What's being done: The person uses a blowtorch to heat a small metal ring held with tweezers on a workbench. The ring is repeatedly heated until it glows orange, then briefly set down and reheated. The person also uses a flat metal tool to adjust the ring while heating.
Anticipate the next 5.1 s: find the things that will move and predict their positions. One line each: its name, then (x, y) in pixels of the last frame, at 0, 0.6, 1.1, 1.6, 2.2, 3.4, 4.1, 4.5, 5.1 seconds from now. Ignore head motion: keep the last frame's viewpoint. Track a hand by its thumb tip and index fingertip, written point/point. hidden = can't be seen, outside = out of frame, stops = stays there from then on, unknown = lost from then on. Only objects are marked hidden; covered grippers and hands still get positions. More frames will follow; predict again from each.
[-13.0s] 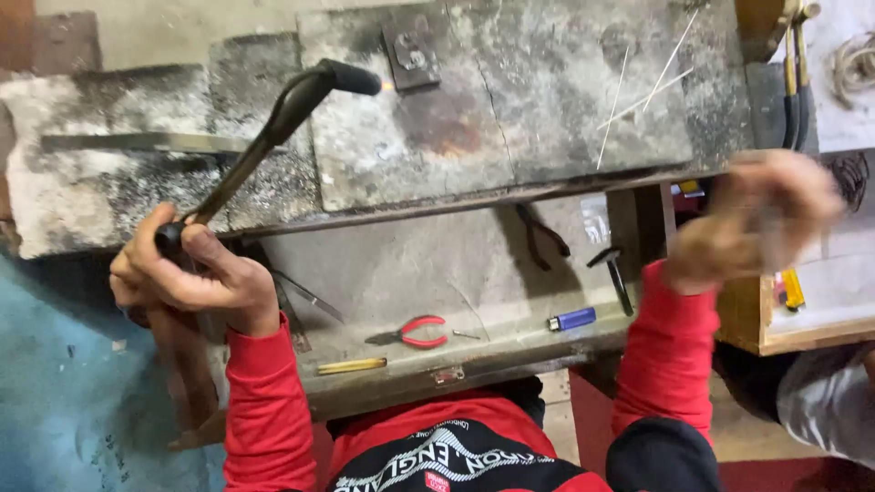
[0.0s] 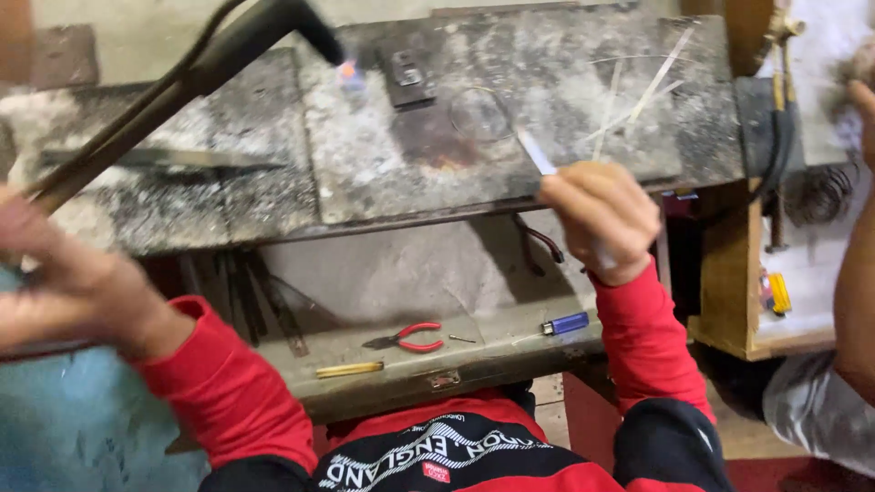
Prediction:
brass blowtorch: (144, 116) (273, 155) (289, 153) (302, 166) (316, 170) (300, 169) (266, 171) (254, 179) (254, 186)
steel tweezers: (554, 180) (526, 218) (500, 184) (507, 212) (491, 212) (496, 176) (501, 210) (488, 217) (489, 215)
thin metal ring: (480, 115) (412, 136) stops
left hand: outside/(6, 214) (201, 188)/(159, 164) (218, 209)/(195, 191) (236, 213)/(197, 192) (249, 221)/(206, 207) (235, 222)/(197, 208) (178, 236)/(145, 217) (158, 242)/(131, 224) (148, 247)/(129, 225)
right hand: (560, 190)/(550, 187) (518, 225)/(521, 212) (485, 183)/(485, 175) (496, 212)/(496, 201) (489, 216)/(490, 211) (493, 180)/(496, 172) (491, 210)/(494, 201) (482, 217)/(484, 211) (485, 216)/(485, 210)

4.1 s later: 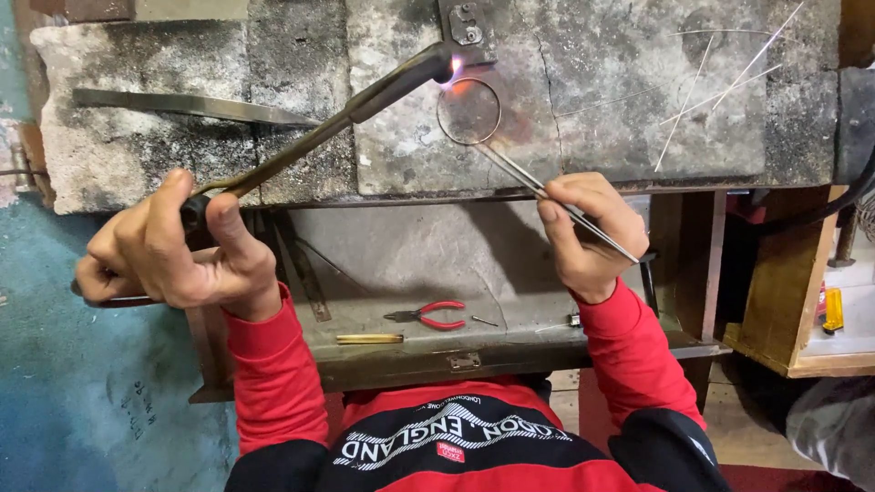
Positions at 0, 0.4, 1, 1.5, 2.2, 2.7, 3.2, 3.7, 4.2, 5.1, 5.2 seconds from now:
brass blowtorch: (312, 139) (298, 147) (297, 153) (295, 156) (343, 169) (375, 167) stops
steel tweezers: (558, 202) (542, 209) (543, 207) (543, 207) (563, 207) (556, 208) (560, 208) (583, 176) (580, 176) (576, 189) (574, 191)
left hand: (218, 205)/(183, 180) (197, 209)/(169, 186) (186, 214)/(166, 186) (185, 218)/(158, 181) (238, 222)/(202, 188) (299, 208)/(259, 179) stops
right hand: (547, 202)/(551, 192) (535, 208)/(538, 201) (539, 207)/(540, 201) (538, 205)/(539, 201) (558, 210)/(566, 203) (554, 210)/(560, 206) (559, 211)/(567, 202) (593, 178)/(587, 166) (587, 173)/(582, 164) (577, 185)/(575, 178) (576, 187)/(574, 181)

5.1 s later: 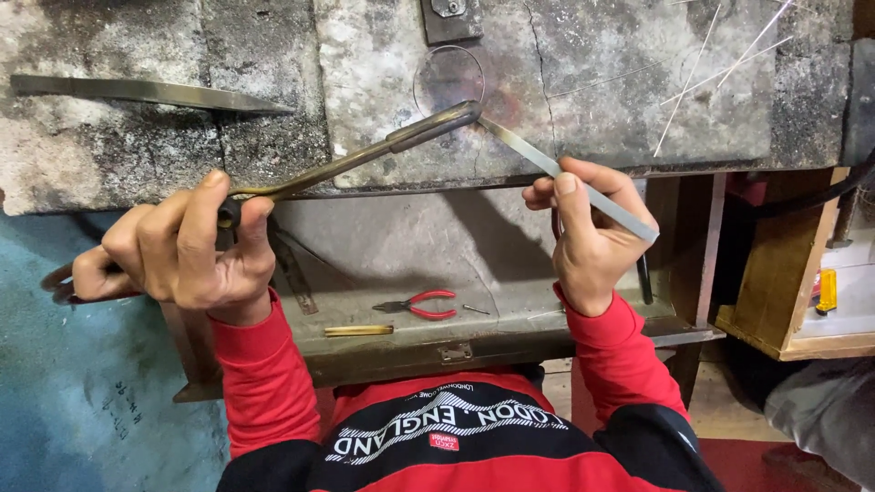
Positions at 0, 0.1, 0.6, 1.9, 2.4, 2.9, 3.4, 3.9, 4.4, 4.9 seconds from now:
brass blowtorch: (346, 161) (347, 162) (349, 160) (352, 162) (292, 201) (303, 217) (326, 224) (291, 236) (316, 246) (367, 208)
steel tweezers: (569, 178) (567, 181) (563, 185) (536, 204) stops
thin metal ring: (448, 82) (450, 83) (451, 86) (469, 105) (469, 108) (470, 110) (469, 110) (472, 107) (470, 110) (469, 114)
left hand: (261, 207)/(221, 180) (262, 206)/(223, 179) (265, 204)/(224, 180) (269, 208)/(229, 184) (171, 289)/(111, 258) (166, 319)/(99, 278) (178, 328)/(106, 288) (144, 343)/(79, 309) (172, 339)/(104, 310) (219, 307)/(144, 267)
right hand: (571, 174)/(569, 165) (569, 176)/(567, 169) (562, 181)/(562, 172) (534, 207)/(540, 201) (533, 210)/(540, 204) (540, 208)/(544, 204) stops

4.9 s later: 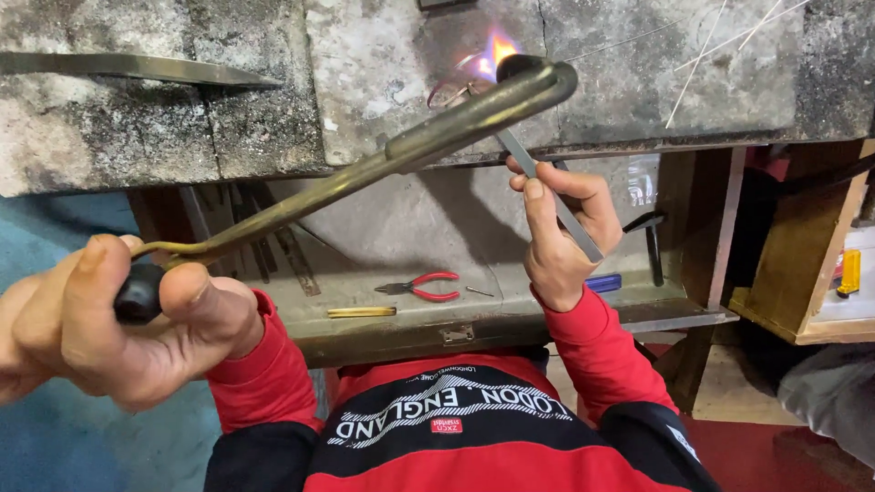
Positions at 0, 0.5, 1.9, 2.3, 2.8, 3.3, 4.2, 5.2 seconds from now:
brass blowtorch: (342, 180) (320, 180) (294, 213) (190, 139) (100, 68) (120, 79) (295, 127) (297, 84)
steel tweezers: (536, 175) (536, 176) (534, 173) (534, 172) (590, 146) (596, 77) (557, 166) (547, 163)
thin metal ring: (461, 82) (462, 79) (462, 76) (460, 74) (470, 39) (452, 43) stops
left hand: (177, 284)/(101, 243) (158, 288)/(83, 249) (134, 320)/(65, 288) (38, 295)/outside (9, 199)/outside (33, 184)/(17, 160) (176, 190)/(140, 144) (191, 153)/(161, 124)
right hand: (539, 179)/(543, 176) (539, 180)/(542, 177) (538, 179)/(542, 176) (538, 177)/(541, 175) (569, 131)/(574, 129) (544, 60)/(559, 70) (553, 172)/(563, 159) (542, 171)/(553, 159)

